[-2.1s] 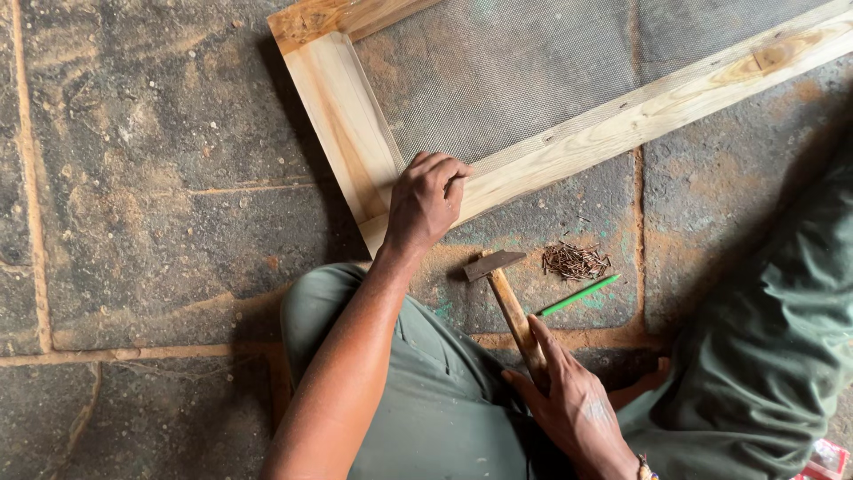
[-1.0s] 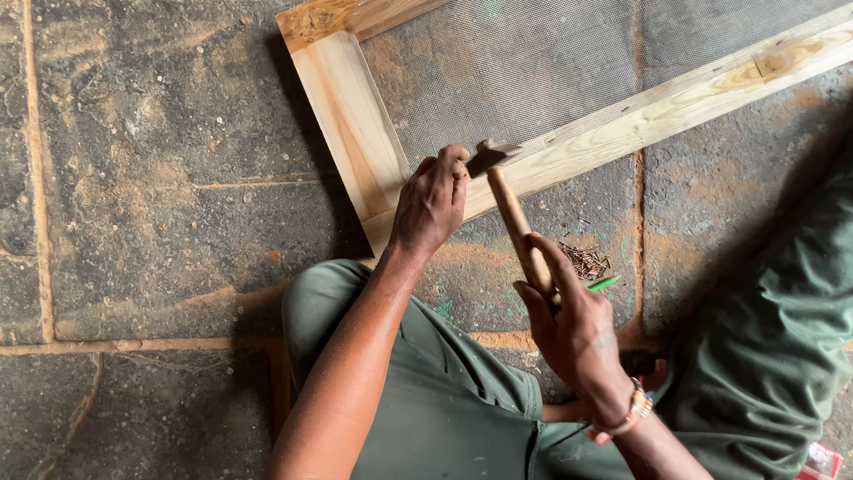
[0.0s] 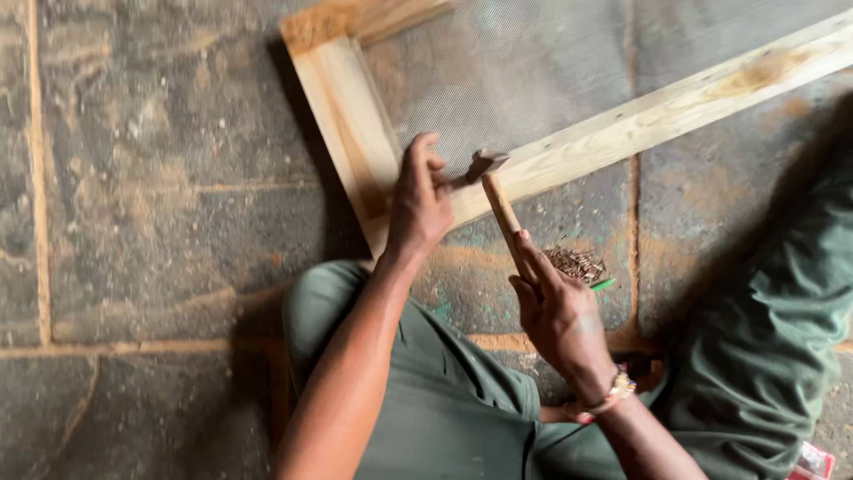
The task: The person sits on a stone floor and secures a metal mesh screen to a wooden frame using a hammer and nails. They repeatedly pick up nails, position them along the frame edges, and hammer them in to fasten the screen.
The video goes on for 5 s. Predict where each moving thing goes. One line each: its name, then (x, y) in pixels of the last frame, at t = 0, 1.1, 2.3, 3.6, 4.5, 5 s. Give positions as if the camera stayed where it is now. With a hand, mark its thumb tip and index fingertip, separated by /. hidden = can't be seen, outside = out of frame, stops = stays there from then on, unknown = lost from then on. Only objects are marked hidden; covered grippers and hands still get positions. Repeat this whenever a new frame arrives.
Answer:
hammer with wooden handle: (518, 244) (551, 228) (553, 300) (518, 354) stops
left hand: (435, 182)/(428, 136) (373, 128)/(345, 137) (421, 126)/(341, 126) (384, 132)/(308, 127) (370, 135)/(300, 131) (464, 190)/(468, 187)
right hand: (515, 280)/(523, 232) (546, 264)/(562, 213) (544, 331)/(557, 283) (583, 266)/(583, 259) (538, 261)/(537, 249) (541, 264)/(542, 255)

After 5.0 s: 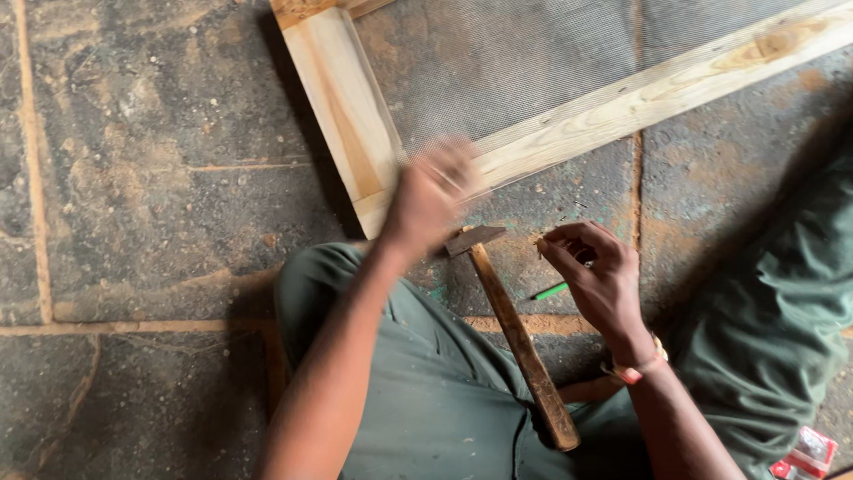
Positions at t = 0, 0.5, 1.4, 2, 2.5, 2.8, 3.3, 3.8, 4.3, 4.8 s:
hammer with wooden handle: (516, 336) (516, 336) (513, 316) (512, 315) (507, 229) (482, 223) (494, 227) (484, 234) (464, 235) (465, 241)
small metal nail: (540, 241) (510, 264) (410, 161) (403, 158) (409, 159) (414, 164) hidden hidden hidden hidden
left hand: (467, 175)/(471, 171) (505, 268)/(518, 248) (410, 161)/(405, 159) (402, 162)/(397, 163) (410, 160)/(404, 162) (410, 168)/(407, 167) (401, 172)/(405, 159) (372, 96)/(313, 68) (388, 97)/(330, 68) (386, 100)/(329, 75)
right hand: (545, 248)/(546, 240) (521, 265)/(517, 260) (490, 321)/(503, 280) (485, 325)/(500, 295) (499, 271)/(517, 216) (475, 255)/(479, 202) (490, 254)/(491, 204) (504, 292)/(515, 238) (511, 290)/(519, 242) (509, 294)/(512, 247)

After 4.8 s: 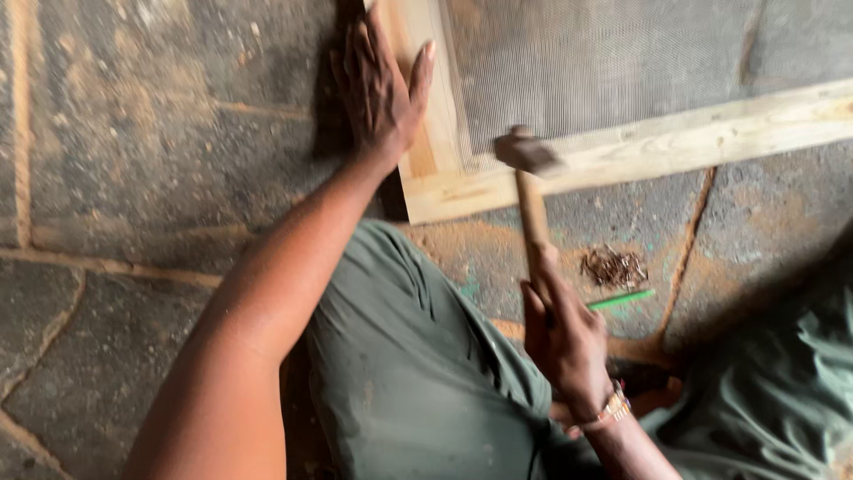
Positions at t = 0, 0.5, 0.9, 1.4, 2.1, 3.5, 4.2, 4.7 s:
hammer with wooden handle: (538, 245) (533, 248) (513, 232) (504, 228) (541, 348) stops
wooden frame with mesh screen: (626, 61) (626, 61) (626, 61) (626, 61) (756, 1) outside (486, 38) (486, 38)
left hand: (428, 51)/(369, 6) (423, 47)/(363, 3) (418, 48)/(361, 0) (404, 45)/(352, 2) outside (342, 71)/(320, 75) (343, 85)/(334, 96) (409, 156)/(447, 109)
right hand: (526, 290)/(545, 244) (515, 285)/(537, 239) (510, 283)/(524, 241) (501, 281)/(502, 233) (516, 171)/(560, 165) (508, 125)/(531, 78) (438, 192)/(484, 120) (436, 184)/(479, 114)

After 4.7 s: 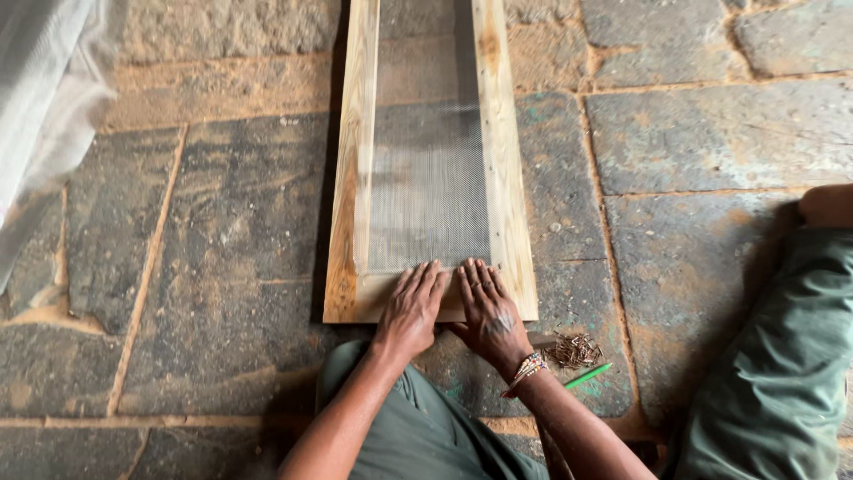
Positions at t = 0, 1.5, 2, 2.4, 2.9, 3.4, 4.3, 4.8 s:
small metal nail: hidden (566, 361) (537, 362) (508, 337) (476, 286) (485, 284) stops
left hand: (420, 308)/(441, 268) (438, 339)/(426, 293) (522, 367)/(523, 355) (503, 337)/(503, 342) (472, 282)/(470, 285) (471, 285)/(473, 281) (475, 285)/(475, 286) (478, 285)/(477, 286)
right hand: (446, 326)/(465, 266) (571, 368)/(569, 363) (551, 369)/(546, 366) (528, 363)/(526, 352) (490, 300)/(491, 286) (494, 293)/(495, 288) (502, 298)/(496, 298) (502, 297)/(495, 295)

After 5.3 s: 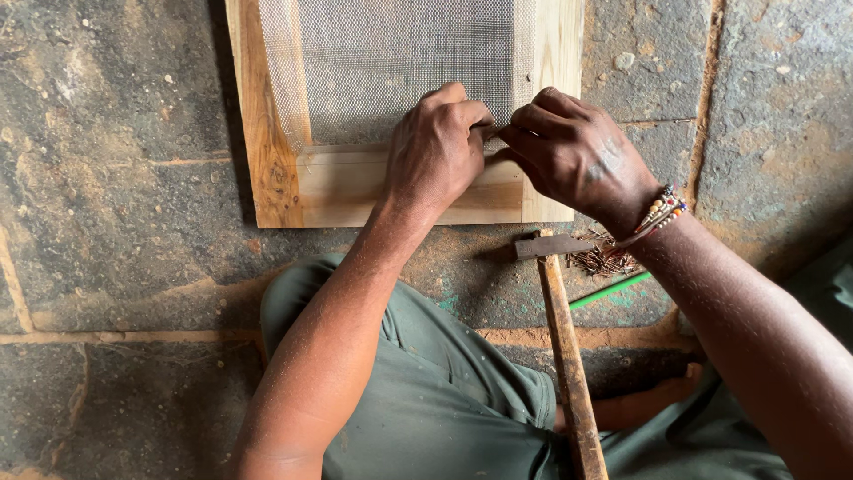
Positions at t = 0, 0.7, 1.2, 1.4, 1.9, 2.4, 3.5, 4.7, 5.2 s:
small metal nail: (490, 131) (493, 135) (489, 141) (491, 133) (470, 122) (470, 121) (485, 137) stops
left hand: (470, 128)/(482, 121) (484, 130)/(481, 130) (484, 139)/(481, 145) (487, 132)/(481, 138) (468, 122)/(460, 127) (464, 114)/(460, 128) (469, 134)/(468, 137) stops
right hand: (504, 154)/(502, 139) (514, 152)/(504, 146) (514, 202)/(508, 181) (543, 290)/(544, 265) (534, 308)/(545, 285) (533, 253)/(539, 232) (499, 155)/(494, 151) (502, 163)/(487, 145) (508, 156)/(492, 143)

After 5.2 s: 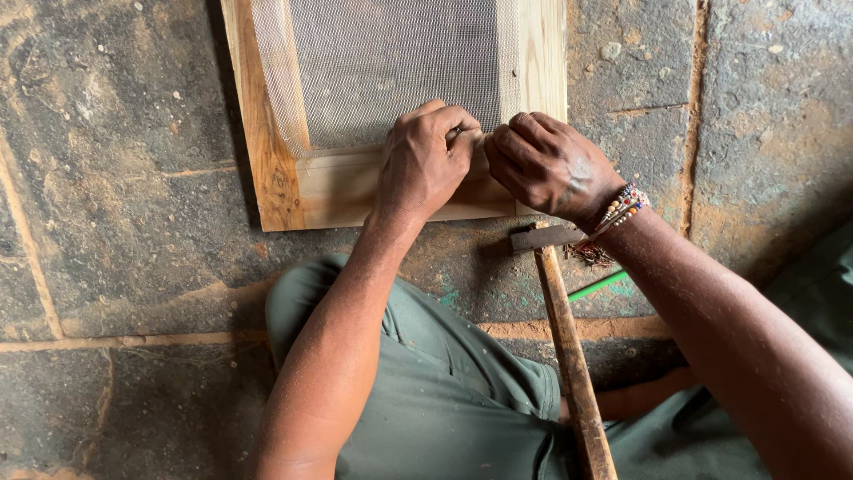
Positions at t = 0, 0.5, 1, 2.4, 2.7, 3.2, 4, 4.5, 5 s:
hammer with wooden handle: (569, 347) (569, 347) (597, 332) (579, 202) (572, 198) (582, 183) (603, 170) (583, 192) (576, 195)
left hand: (471, 134)/(466, 138) (473, 137)/(468, 139) (479, 134)/(473, 133) (435, 114)/(429, 99) (440, 113)/(433, 93) (444, 110)/(440, 90) (440, 110)/(436, 88) (439, 106)/(434, 87) (445, 105)/(436, 88)
right hand: (508, 157)/(491, 145) (509, 176)/(502, 153) (573, 332)/(580, 307) (567, 207)/(566, 157) (571, 201)/(568, 150) (577, 204)/(571, 154) (602, 164)/(583, 122) (589, 202)/(569, 154) (585, 205)/(572, 161)

